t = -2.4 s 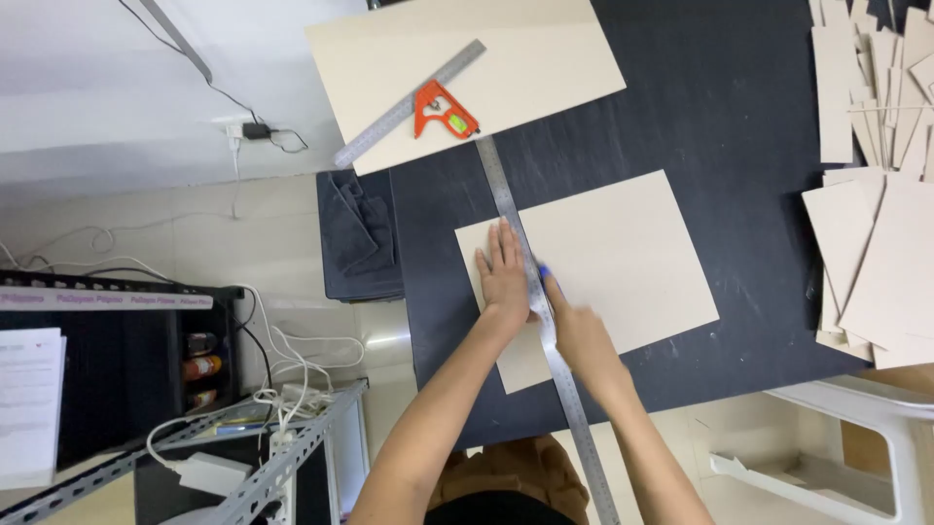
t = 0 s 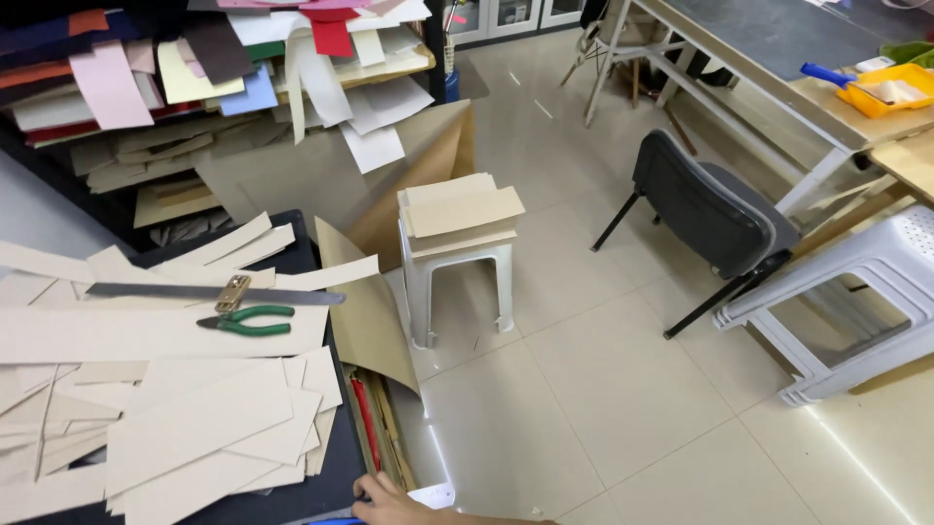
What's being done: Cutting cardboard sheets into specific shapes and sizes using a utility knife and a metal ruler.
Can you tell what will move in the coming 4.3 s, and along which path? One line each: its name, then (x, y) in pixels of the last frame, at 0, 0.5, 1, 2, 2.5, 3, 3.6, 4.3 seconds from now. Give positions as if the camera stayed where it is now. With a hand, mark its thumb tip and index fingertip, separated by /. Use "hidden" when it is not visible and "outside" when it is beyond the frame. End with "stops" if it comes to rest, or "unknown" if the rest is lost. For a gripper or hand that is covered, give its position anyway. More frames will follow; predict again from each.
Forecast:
long steel ruler: hidden hidden outside (241, 510) outside (244, 513) outside outside
blue utility knife: (336, 521) (336, 521) (336, 521) (187, 504) (198, 516) (332, 477) outside outside
right hand: outside/(359, 519) outside/(361, 514) outside/(357, 515) (229, 510)/(172, 521) outside/(244, 482) (365, 497)/(372, 460) outside/(413, 524) outside

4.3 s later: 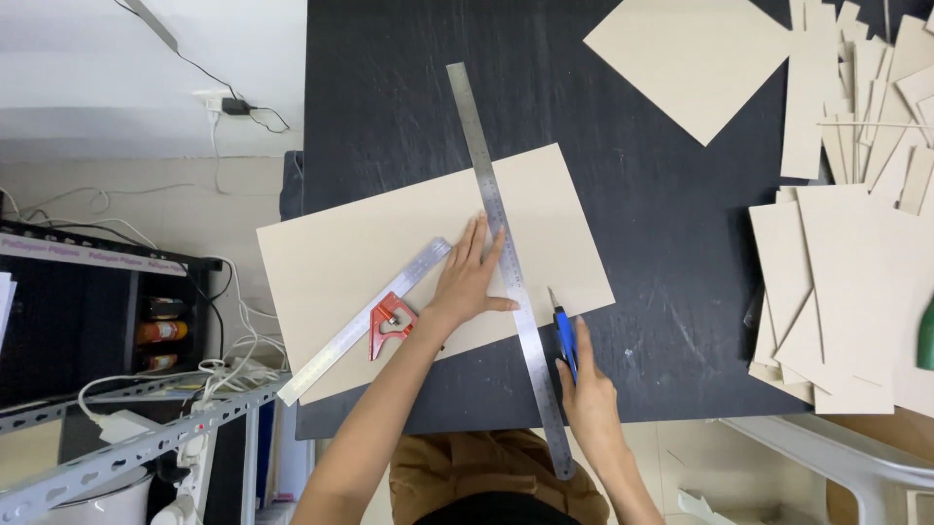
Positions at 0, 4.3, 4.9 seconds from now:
blue utility knife: (565, 335) outside (563, 342)
left hand: (517, 307)/(501, 227) (515, 317)/(533, 262) (518, 326)/(520, 249)
right hand: (560, 367)/(581, 318) outside (566, 378)/(565, 334)

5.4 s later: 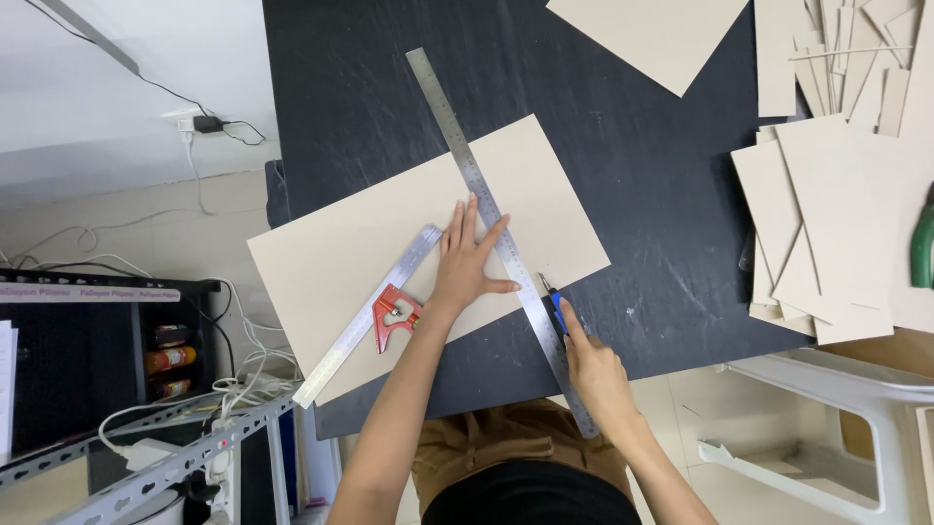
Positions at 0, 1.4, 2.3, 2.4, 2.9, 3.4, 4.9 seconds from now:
blue utility knife: (558, 309) (559, 309) (552, 303) (553, 303) (553, 303) (568, 302) (483, 147)
left hand: (521, 292)/(509, 217) (522, 283)/(507, 208) (525, 282)/(488, 194) stops
right hand: (569, 343)/(561, 305) (568, 341)/(573, 296) (582, 356)/(562, 303) (580, 356)/(561, 303) (584, 358)/(563, 302) (591, 327)/(570, 285) (490, 191)/(481, 147)

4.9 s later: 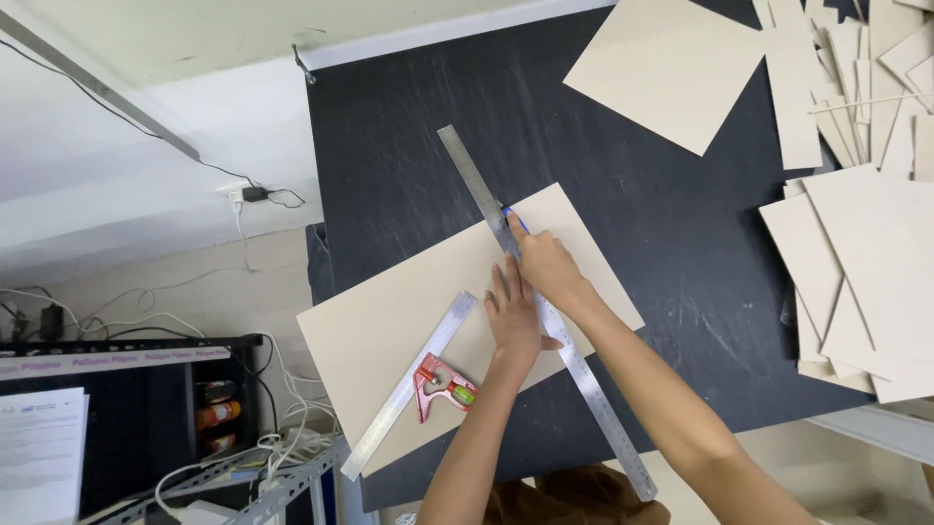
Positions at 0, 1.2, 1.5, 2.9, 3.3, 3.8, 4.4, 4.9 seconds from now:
long steel ruler: (546, 312) (544, 313) (548, 312) (541, 292) (504, 296) (455, 302) (455, 322) (458, 318)
blue utility knife: (512, 220) (543, 264) (639, 410) (602, 403) (557, 433) (500, 446) (501, 427) (504, 422)
orange combination square: (433, 382) (433, 382) (433, 382) (338, 379) (418, 342) (359, 282) (359, 249) (359, 249)
large rectangular cardboard sheet: (470, 324) (470, 324) (470, 324) (433, 346) (524, 323) (526, 316) stops
left hand: (557, 351)/(521, 267) (554, 349)/(520, 267) (558, 345)/(521, 261) (343, 383)/(314, 400) (418, 346)/(394, 344) (348, 288)/(324, 264) (464, 374)/(444, 301) (471, 385)/(446, 300)
right hand: (521, 260)/(511, 220) (552, 302)/(535, 267) (667, 432)/(631, 389) (601, 450)/(622, 426) (549, 471)/(573, 430) (495, 478)/(513, 437) (506, 464)/(511, 420) (517, 474)/(510, 423)

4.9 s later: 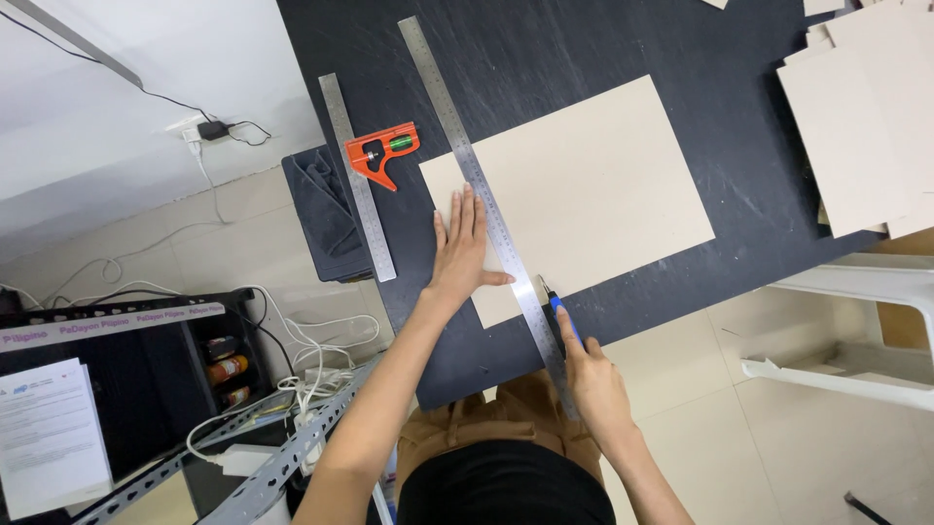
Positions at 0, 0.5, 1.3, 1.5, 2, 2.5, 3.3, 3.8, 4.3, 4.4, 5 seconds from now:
blue utility knife: (558, 309) (557, 309) (556, 310) (555, 308) (557, 308) (559, 305) (559, 303) (515, 162) (516, 193) (544, 269) (500, 159)
right hand: (578, 355)/(564, 309) (574, 352)/(564, 309) (580, 362)/(563, 310) (581, 359)/(563, 310) (578, 355)/(564, 309) (600, 357)/(565, 304) (592, 352)/(565, 301) (525, 195)/(514, 155) (524, 229)/(509, 189) (555, 309)/(533, 263) (508, 188)/(497, 151)

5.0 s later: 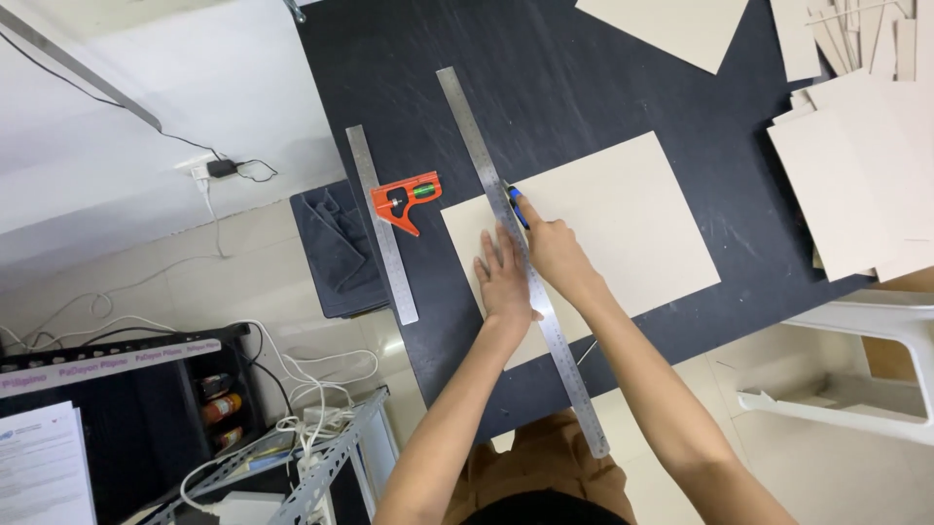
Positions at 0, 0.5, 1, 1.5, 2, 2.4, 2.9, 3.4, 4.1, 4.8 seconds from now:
long steel ruler: (525, 260) (523, 256) (527, 262) (528, 267) (531, 267) (534, 247) (576, 198) stops
blue utility knife: (517, 204) (589, 374) (520, 195) (530, 198) (594, 240) (610, 366) (745, 228) (790, 209) stops
narrow cardboard offcut: hidden hidden hidden (476, 273) (494, 276) (493, 274) (473, 216) (807, 191) (857, 145) (866, 197)
stack of cardboard offcuts: (855, 175) (855, 175) (855, 175) (855, 175) (855, 175) (855, 175) (855, 175) (839, 177) (853, 190) (866, 192)
left hand: (534, 321)/(511, 239) (535, 321)/(512, 242) (535, 321)/(512, 240) (534, 320)/(513, 240) (537, 320)/(484, 266) (495, 294)/(483, 279) (515, 256)/(501, 247) (789, 199)/(773, 186) (863, 211)/(794, 171) (837, 238)/(791, 195)
right hand: (530, 234)/(519, 199) (605, 419)/(586, 377) (529, 221)/(520, 185) (538, 224)/(530, 186) (584, 269)/(597, 250) (593, 413)/(606, 373) (722, 260)/(733, 239) outside/(918, 176) (882, 197)/(909, 151) (906, 217)/(905, 193)

